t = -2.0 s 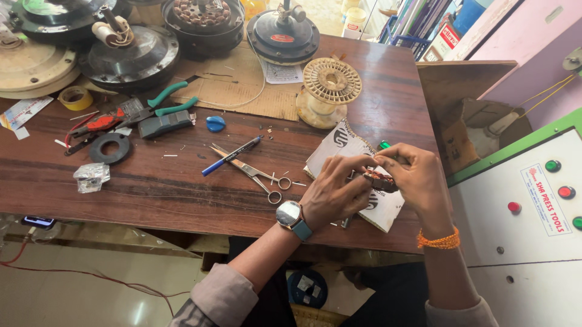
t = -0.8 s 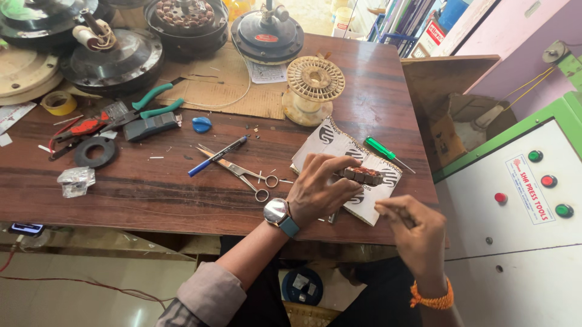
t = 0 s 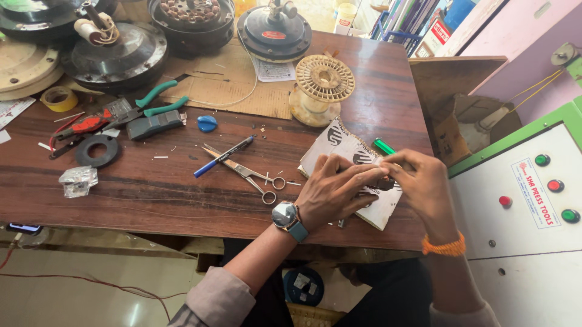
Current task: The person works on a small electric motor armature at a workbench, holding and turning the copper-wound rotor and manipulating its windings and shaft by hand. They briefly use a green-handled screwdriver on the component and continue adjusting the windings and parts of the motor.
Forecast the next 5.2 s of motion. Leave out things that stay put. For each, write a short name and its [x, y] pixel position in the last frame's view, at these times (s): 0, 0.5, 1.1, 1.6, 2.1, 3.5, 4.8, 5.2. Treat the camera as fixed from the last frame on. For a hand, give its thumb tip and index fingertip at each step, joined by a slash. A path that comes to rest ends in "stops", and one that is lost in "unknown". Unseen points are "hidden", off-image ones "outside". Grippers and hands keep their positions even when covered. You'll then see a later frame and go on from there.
left hand: [374, 200]/[381, 172] [374, 193]/[385, 176] [370, 203]/[368, 196] [364, 190]/[351, 188] [373, 193]/[386, 168] [366, 193]/[356, 189] [363, 197]/[373, 179] [368, 195]/[372, 174]
right hand: [382, 163]/[383, 159] [386, 198]/[385, 192] [382, 213]/[381, 206] [376, 168]/[378, 163] [388, 168]/[391, 164] [382, 185]/[385, 180] [373, 159]/[376, 153] [374, 158]/[378, 153]

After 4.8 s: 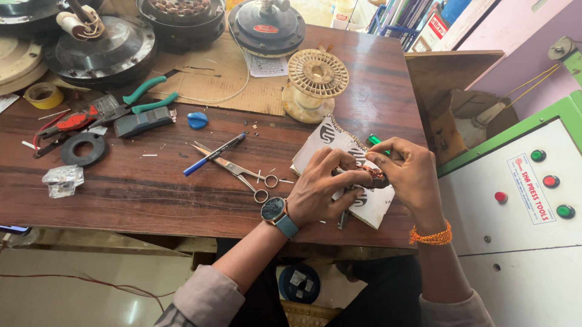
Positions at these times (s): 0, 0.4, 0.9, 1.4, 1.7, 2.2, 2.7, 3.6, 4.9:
green-handled screwdriver: [376, 143] [376, 143] [376, 143] [376, 143] [376, 143] [376, 143] [407, 137] [425, 174] [421, 179]
left hand: [360, 194]/[369, 176] [364, 192]/[368, 171] [364, 192]/[366, 170] [361, 195]/[370, 165] [359, 193]/[366, 168] [352, 189]/[366, 167] [361, 196]/[367, 161] [353, 204]/[355, 179] [354, 202]/[356, 177]
right hand: [370, 155]/[373, 149] [371, 154]/[374, 150] [371, 152]/[376, 150] [383, 161]/[384, 158] [389, 194]/[390, 190] [394, 209]/[394, 206] [406, 140]/[411, 128] [400, 190]/[410, 176] [398, 189]/[409, 175]

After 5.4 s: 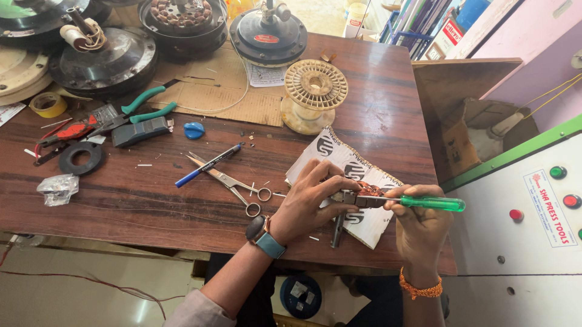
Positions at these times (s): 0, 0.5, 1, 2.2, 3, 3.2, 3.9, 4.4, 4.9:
copper-wound motor armature: [363, 195] [365, 195] [365, 197] [371, 203] [372, 217] [370, 210] [388, 206] [384, 200] [349, 191]
green-handled screwdriver: [422, 203] [468, 179] [407, 179] [413, 178] stops
left hand: [357, 211]/[359, 186] [356, 210]/[365, 189] [352, 211]/[364, 187] [356, 222]/[371, 197] [367, 241]/[377, 203] [360, 232]/[378, 205] [379, 220]/[400, 209] [371, 207]/[390, 199] [329, 187]/[350, 181]
right hand: [396, 202]/[409, 190] [444, 180]/[443, 172] [405, 179]/[412, 188] [383, 235]/[385, 229] [391, 248]/[389, 242] [387, 243]/[384, 237] [390, 223]/[391, 216] [354, 197]/[351, 184] [334, 194]/[327, 174]

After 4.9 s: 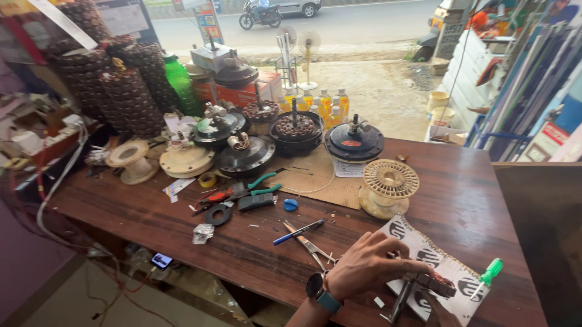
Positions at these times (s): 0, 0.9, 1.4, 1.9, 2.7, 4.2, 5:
copper-wound motor armature: [427, 281] [414, 275] [420, 272] [426, 276] [435, 284] [429, 277] [439, 281]
left hand: [406, 274]/[427, 269] [401, 314]/[430, 298] [426, 308]/[420, 300] [424, 290]/[418, 290] [421, 298]/[436, 278] [422, 289]/[410, 284] [426, 307]/[446, 295]
right hand: [414, 289]/[407, 266] [431, 316]/[429, 308] [443, 318]/[448, 311] [444, 260]/[447, 255] [424, 312]/[427, 310] [440, 263]/[444, 263] [443, 310]/[444, 305]

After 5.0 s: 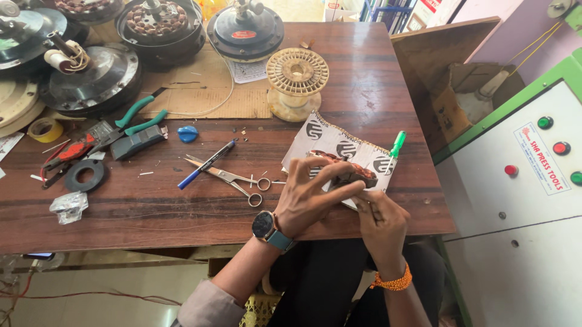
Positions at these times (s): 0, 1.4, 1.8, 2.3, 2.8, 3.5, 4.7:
copper-wound motor armature: [353, 171] [342, 170] [341, 170] [338, 168] [341, 166] [344, 166] [348, 168]
left hand: [344, 197]/[360, 182] [333, 179]/[334, 157] [328, 180]/[337, 163] [330, 200]/[347, 192] [330, 182]/[320, 180] [338, 177]/[329, 176] [346, 176]/[351, 157]
right hand: [358, 195]/[358, 190] [372, 176]/[373, 173] [336, 194]/[336, 188] [344, 202]/[342, 200] [359, 205]/[358, 198] [345, 135]/[349, 132] [348, 187]/[347, 179]

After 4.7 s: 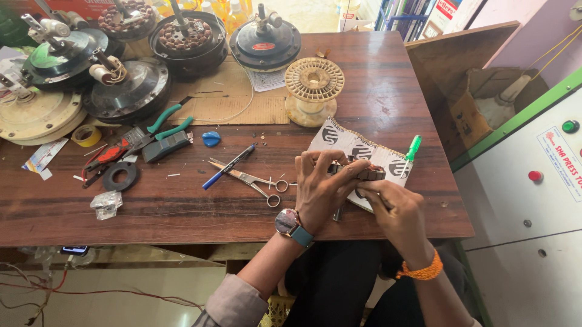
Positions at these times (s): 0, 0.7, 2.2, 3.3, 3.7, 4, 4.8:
copper-wound motor armature: [364, 172] [363, 171] [376, 177] [362, 171] [367, 174] [375, 176] [374, 173]
left hand: [361, 180]/[366, 161] [355, 210]/[379, 195] [376, 193]/[374, 167] [360, 190]/[350, 185] [359, 185]/[350, 183] [370, 190]/[362, 179] [373, 192]/[380, 176]
right hand: [363, 191]/[363, 183] [371, 198]/[371, 192] [401, 177]/[405, 172] [381, 189]/[384, 183] [374, 161]/[374, 156] [381, 154]/[383, 151] [368, 205]/[368, 200]

